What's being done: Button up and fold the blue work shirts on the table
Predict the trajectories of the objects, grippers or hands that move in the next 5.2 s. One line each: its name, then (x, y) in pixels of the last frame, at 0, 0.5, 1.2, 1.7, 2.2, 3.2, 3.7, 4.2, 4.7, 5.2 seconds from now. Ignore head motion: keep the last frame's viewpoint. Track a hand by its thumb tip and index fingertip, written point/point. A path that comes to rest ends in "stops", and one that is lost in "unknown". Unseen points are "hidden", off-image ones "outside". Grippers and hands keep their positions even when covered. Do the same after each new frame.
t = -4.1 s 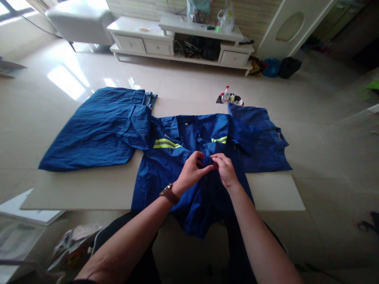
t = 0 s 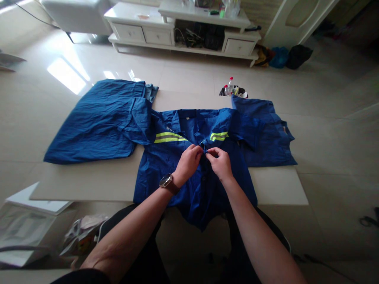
left hand: (200, 154)/(204, 155) (201, 153)/(205, 154) (204, 150)/(200, 152) (198, 155)/(204, 154) (201, 155)/(204, 151) (201, 154)/(205, 152) (205, 152)/(203, 152) (204, 154)/(202, 151) (207, 152)/(202, 153) (203, 151)/(200, 153)
right hand: (207, 153)/(206, 153) (208, 152)/(205, 152) (205, 153)/(204, 155) (200, 157)/(204, 155) (207, 156)/(206, 152) (207, 153)/(204, 153) stops

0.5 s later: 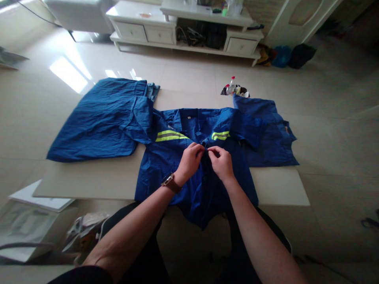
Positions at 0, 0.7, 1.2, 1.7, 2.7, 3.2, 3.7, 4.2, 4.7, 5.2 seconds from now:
right hand: (210, 151)/(206, 151) (206, 152)/(205, 155) (201, 157)/(205, 154) (208, 155)/(207, 151) (208, 152)/(205, 153) stops

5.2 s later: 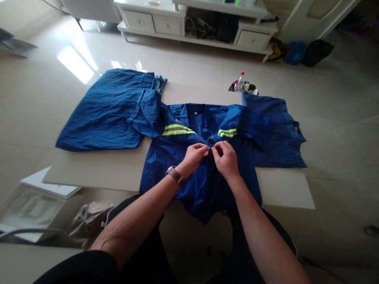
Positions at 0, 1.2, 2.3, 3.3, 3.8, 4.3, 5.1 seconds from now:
left hand: (212, 148)/(208, 149) (207, 153)/(207, 150) (193, 144)/(196, 144) (198, 147)/(201, 144) (199, 146)/(199, 137) (200, 147)/(203, 142) (204, 149)/(207, 146)
right hand: (214, 148)/(215, 152) (222, 153)/(215, 149) (227, 151)/(223, 149) (218, 155)/(217, 155) (219, 148)/(219, 151) (219, 146)/(218, 148) (214, 147)/(209, 148)

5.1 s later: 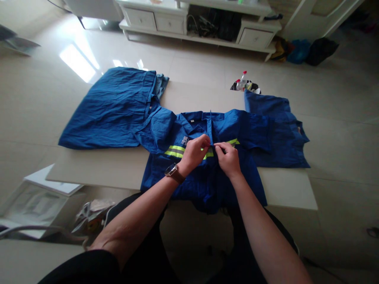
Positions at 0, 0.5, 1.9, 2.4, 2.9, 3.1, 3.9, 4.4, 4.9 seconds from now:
left hand: (206, 148)/(209, 145) (208, 149)/(209, 143) (214, 162)/(216, 158) (201, 148)/(204, 143) (203, 140)/(202, 142) (205, 142)/(203, 142) (203, 147)/(206, 144) (202, 147)/(208, 141) (203, 149)/(211, 144)
right hand: (216, 146)/(211, 147) (214, 149)/(212, 149) (216, 144)/(218, 142) (218, 150)/(216, 143) (219, 150)/(214, 144) (217, 151)/(211, 146) stops

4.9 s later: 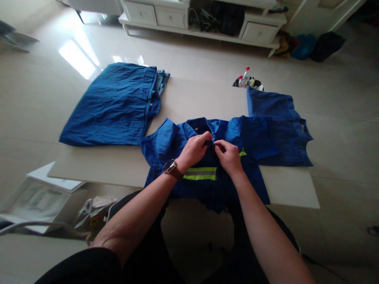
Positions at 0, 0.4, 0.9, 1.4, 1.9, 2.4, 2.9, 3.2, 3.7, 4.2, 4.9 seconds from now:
blue work shirt with yellow reflective stripes: (209, 161) (209, 161) (209, 161) (209, 162) (209, 162) (209, 162) (209, 163) (209, 163) (208, 164) (204, 164) (204, 166)
left hand: (204, 147)/(212, 141) (204, 147)/(211, 141) (204, 147)/(211, 141) (204, 146)/(210, 140) (205, 147)/(211, 140) (210, 145)/(210, 140) (210, 146)/(210, 149) (211, 147)/(210, 149) (207, 145)/(208, 145) (179, 142)/(181, 132) (159, 131)/(163, 131)
right hand: (216, 146)/(212, 146) (212, 147)/(212, 146) (214, 149)/(212, 146) (215, 150)/(212, 146) (215, 146)/(211, 145) (215, 147)/(213, 146) (215, 145)/(215, 148) (215, 143)/(218, 146) (216, 146)/(217, 145) (231, 151)/(229, 145) (235, 130)/(231, 125)

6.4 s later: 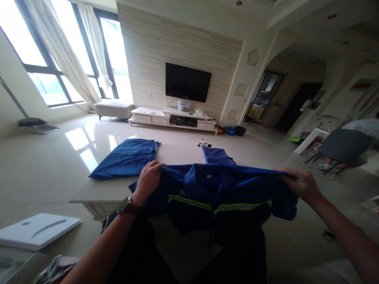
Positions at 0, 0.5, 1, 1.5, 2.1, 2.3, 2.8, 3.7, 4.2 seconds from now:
blue work shirt with yellow reflective stripes: (213, 199) (220, 205) (199, 196) (180, 206) (191, 198) (187, 199) (183, 200) (187, 171) (183, 176)
left hand: (161, 170)/(167, 167) (180, 191)/(186, 188) (183, 179)/(192, 173) (163, 178)/(173, 172) (181, 167)/(176, 171) (181, 163)/(178, 168) (174, 159)/(174, 160) (172, 134)/(167, 135) (161, 181)/(158, 174)
right hand: (276, 175)/(273, 173) (276, 175)/(274, 176) (222, 188)/(218, 182) (198, 183)/(198, 182) (211, 160)/(211, 160) (205, 179)/(204, 174) (202, 176)/(203, 180) (197, 136)/(204, 138) (206, 175)/(207, 172)

